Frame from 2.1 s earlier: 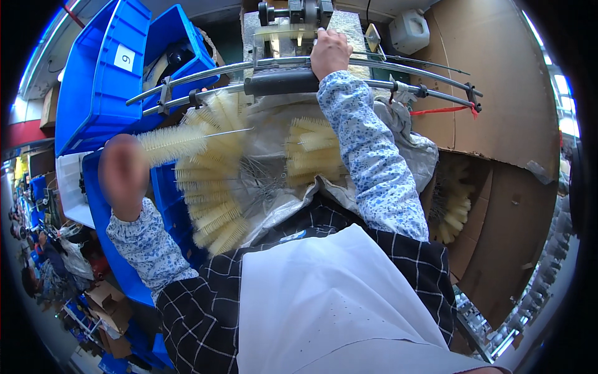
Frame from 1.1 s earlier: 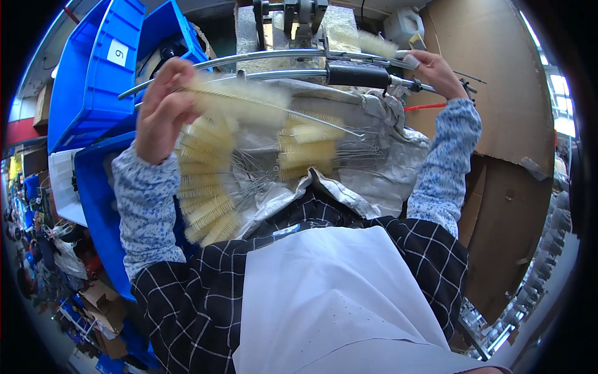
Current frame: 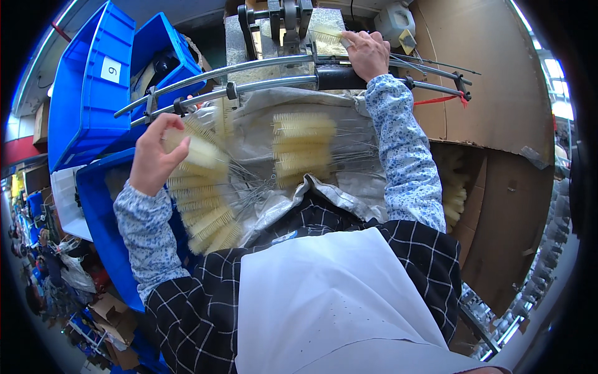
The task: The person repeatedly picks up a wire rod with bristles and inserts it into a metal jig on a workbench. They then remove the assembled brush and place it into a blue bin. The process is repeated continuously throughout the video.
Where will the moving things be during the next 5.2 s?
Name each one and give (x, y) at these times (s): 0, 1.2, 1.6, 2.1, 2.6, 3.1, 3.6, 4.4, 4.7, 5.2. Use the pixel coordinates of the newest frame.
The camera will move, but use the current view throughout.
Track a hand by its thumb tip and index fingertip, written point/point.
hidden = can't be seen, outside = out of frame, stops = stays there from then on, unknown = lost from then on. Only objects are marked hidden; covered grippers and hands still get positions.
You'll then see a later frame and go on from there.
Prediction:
sliding jig carriage with black grip: (346, 78) (297, 79) (280, 83) (355, 76) (349, 77) (349, 77) (349, 77) (308, 79) (266, 83) (347, 76)
yellow bottle brush: (330, 35) (293, 30) (276, 33) (342, 31) (293, 157) stops
yellow bottle brush: (194, 150) (171, 147) (177, 143) (192, 118) (310, 104) (334, 36) (327, 28) (304, 30) (267, 33) (336, 29)
yellow bottle brush: hidden hidden hidden hidden hidden (205, 166) (198, 161) (168, 152) (170, 150) (160, 142)
left hand: (185, 140)/(181, 126) (147, 161)/(140, 131) (153, 155)/(147, 126) (154, 136)/(144, 121) (272, 114)/(267, 96) (204, 173)/(204, 149) (187, 161)/(186, 146) (154, 160)/(143, 146) (156, 157)/(146, 142) (132, 164)/(121, 150)
right hand: (348, 42)/(343, 33) (325, 43)/(328, 35) (316, 44)/(316, 36) (382, 31)/(381, 25) (335, 113)/(320, 99) (352, 44)/(343, 34) (342, 32)/(331, 25) (334, 43)/(335, 33) (303, 43)/(304, 33) (368, 38)/(368, 31)

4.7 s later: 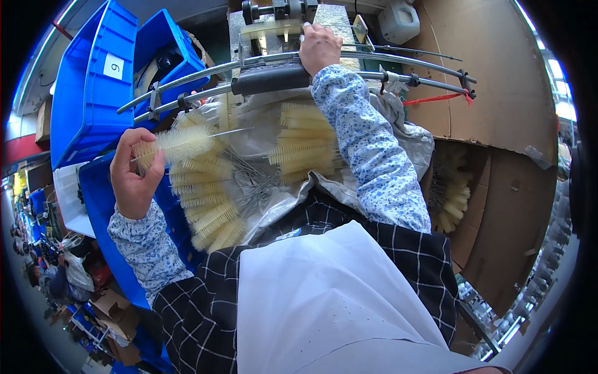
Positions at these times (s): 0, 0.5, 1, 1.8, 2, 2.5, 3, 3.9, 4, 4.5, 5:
sliding jig carriage with black grip: (271, 79) (352, 73) (350, 74) (350, 74) (350, 74) (351, 75) (305, 75) (350, 76) stops
yellow bottle brush: (271, 30) (340, 26) (335, 82) (300, 140) (300, 140) (300, 140) (300, 140) (300, 140) (300, 140) hidden hidden
yellow bottle brush: (175, 146) (165, 137) (248, 121) (332, 32) (331, 29) (339, 27) (299, 27) (348, 25) (349, 26) (341, 76) (325, 159)
yellow bottle brush: hidden hidden hidden (211, 170) (213, 173) (206, 175) (153, 171) (166, 144) (177, 141) (275, 128) (332, 33)
left hand: (160, 153)/(149, 138) (135, 161)/(124, 146) (220, 126)/(217, 102) (196, 177)/(200, 157) (199, 182)/(200, 159) (191, 184)/(191, 167) (133, 185)/(125, 164) (137, 158)/(134, 133) (147, 151)/(145, 125) (274, 139)/(276, 105) (186, 172)/(180, 159)
right hand: (308, 40)/(308, 30) (373, 35)/(373, 28) (390, 82)/(381, 68) (349, 39)/(342, 30) (346, 37)/(341, 26) (371, 39)/(376, 27) (332, 39)/(333, 30) (385, 30)/(383, 24) (389, 33)/(385, 27) (306, 145)/(291, 128) (349, 40)/(343, 31)

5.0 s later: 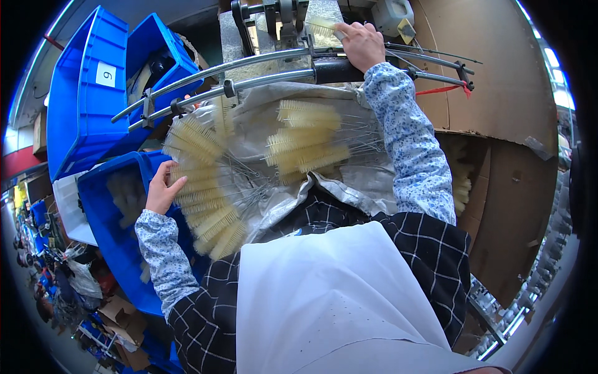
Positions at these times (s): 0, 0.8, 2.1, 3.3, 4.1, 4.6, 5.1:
sliding jig carriage with black grip: (342, 71) (342, 71) (342, 71) (342, 71) (339, 70) (276, 77) (316, 72)
yellow bottle brush: (324, 28) (325, 25) (325, 23) (314, 21) (323, 21) (268, 25) (305, 22)
yellow bottle brush: (193, 174) (160, 162) (165, 165) (192, 183) hidden hidden hidden
fanned bunch of yellow brushes: (200, 187) (200, 187) (200, 187) (201, 193) (199, 182) (188, 178) (207, 166)
left hand: (183, 178)/(176, 166) (137, 169)/(130, 159) (142, 177)/(134, 165) (189, 248)/(199, 240) (175, 243)/(179, 223) (154, 210)/(154, 191) (193, 168)/(169, 164)
right hand: (342, 35)/(336, 26) (337, 26)/(323, 19) (346, 25)/(332, 19) (332, 24)/(320, 17) (358, 33)/(359, 20) (307, 34)/(307, 27) (343, 34)/(341, 26)

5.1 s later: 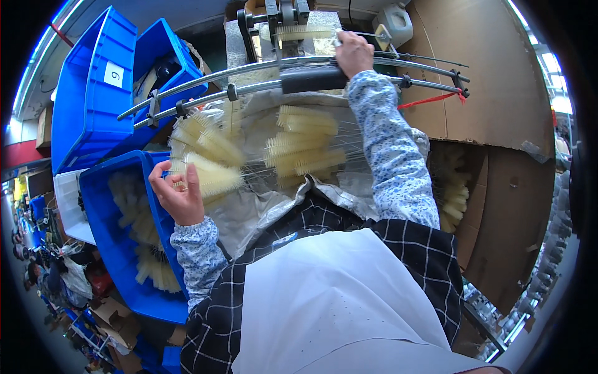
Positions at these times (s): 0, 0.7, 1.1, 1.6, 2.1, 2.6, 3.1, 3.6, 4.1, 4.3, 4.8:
sliding jig carriage with black grip: (315, 79) (343, 77) (343, 77) (343, 77) (343, 77) (343, 77) (343, 77) (343, 77) (324, 78) (304, 80) (303, 79)
yellow bottle brush: (306, 33) (345, 52) (304, 159) (304, 159) hidden hidden hidden hidden hidden hidden hidden
yellow bottle brush: (206, 179) (188, 180) (190, 165) (243, 161) (307, 152) (325, 36) (325, 35) (328, 32) (314, 32) (295, 32) (294, 33)
yellow bottle brush: hidden hidden hidden hidden hidden hidden hidden hidden (177, 136) (148, 167) (162, 159)
white woven sack: (294, 189) (294, 189) (301, 188) (306, 206) (302, 197) stops
stacked bunch of yellow brushes: (303, 145) (303, 145) (303, 145) (303, 145) (303, 145) (309, 150) (310, 167) (304, 158) stops
left hand: (194, 166)/(171, 160) (151, 166)/(143, 155) (153, 155)/(147, 143) (215, 145)/(210, 133) (320, 144)/(306, 126) (325, 135)/(314, 112) (327, 166)/(320, 142) (225, 115)/(207, 101) (168, 124)/(142, 117) (136, 161)/(107, 157) (127, 170)/(115, 165)
right hand: (341, 44)/(340, 36) (396, 66)/(390, 58) (331, 200)/(326, 180) (369, 243)/(356, 237) (337, 171)/(331, 149) (347, 45)/(341, 35) (344, 42)/(335, 31) (357, 42)/(362, 26) (346, 41)/(347, 33) (328, 42)/(330, 36) (329, 43)/(330, 37)

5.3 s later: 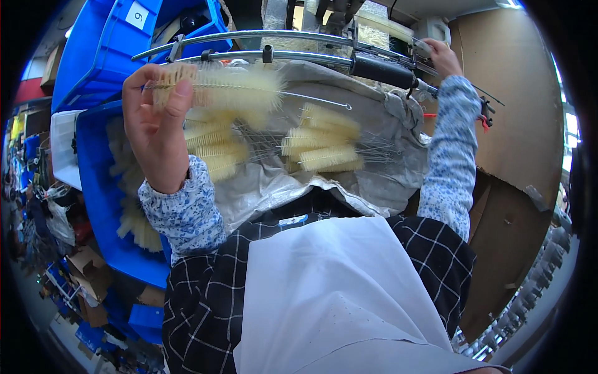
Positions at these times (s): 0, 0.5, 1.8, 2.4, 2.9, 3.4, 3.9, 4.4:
sliding jig carriage with black grip: (383, 71) (381, 71) (381, 71) (381, 71) (373, 70) (308, 56) (377, 70) (390, 71)
yellow bottle brush: (385, 26) (332, 120) stops
yellow bottle brush: (217, 88) (309, 85) (370, 24) (369, 21) (370, 22) (316, 10) (372, 22) (397, 51)
yellow bottle brush: hidden hidden (171, 139) (184, 131) (158, 135) (159, 134) (147, 128) (265, 73)
left hand: (183, 83)/(161, 67) (297, 115)/(284, 80) (147, 152)/(137, 131) (154, 145)/(144, 123) (117, 158)/(104, 135) (119, 154)/(106, 132) (101, 157)/(92, 130) (212, 61)/(221, 33)
right hand: (428, 45)/(421, 38) (337, 97)/(327, 80) (380, 34)/(375, 25) (373, 27)/(369, 18) (398, 41)/(403, 32) (351, 26)/(352, 20) (401, 43)/(402, 35) (439, 80)/(434, 65)

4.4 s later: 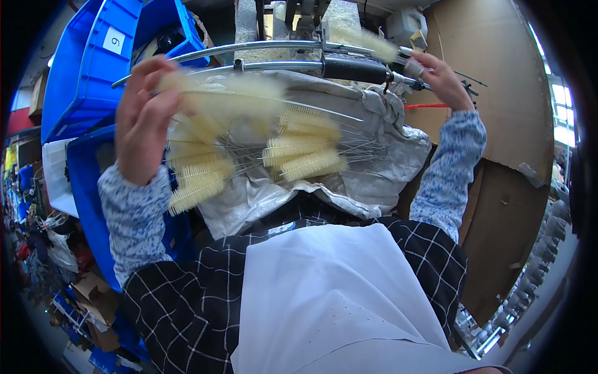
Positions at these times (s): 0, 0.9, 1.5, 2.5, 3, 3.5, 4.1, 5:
sliding jig carriage with black grip: (356, 70) (356, 70) (356, 70) (324, 64) (273, 65) (351, 66) stops
yellow bottle brush: (363, 43) (307, 125) (307, 125) (307, 125) (307, 125) (307, 125) hidden hidden
yellow bottle brush: (222, 94) (330, 23) (328, 23) (319, 18) (275, 17) (343, 18) (331, 43) (300, 110)
yellow bottle brush: (251, 113) (245, 123) (216, 142) (192, 148) (187, 135) (178, 120) (270, 102) (332, 23)
left hand: (171, 94)/(176, 65) (231, 109)/(248, 99) (203, 146)/(205, 129) (176, 168)/(169, 146) (174, 155)/(166, 132) (157, 143)/(153, 124) (273, 119)/(271, 90) (195, 172)/(193, 155)
right hand: (409, 65)/(402, 50) (347, 30)/(342, 21) (343, 29)/(338, 22) (352, 33)/(354, 23) (312, 26)/(313, 21) (385, 23)/(386, 19) (302, 108)/(289, 91) (350, 34)/(345, 25)

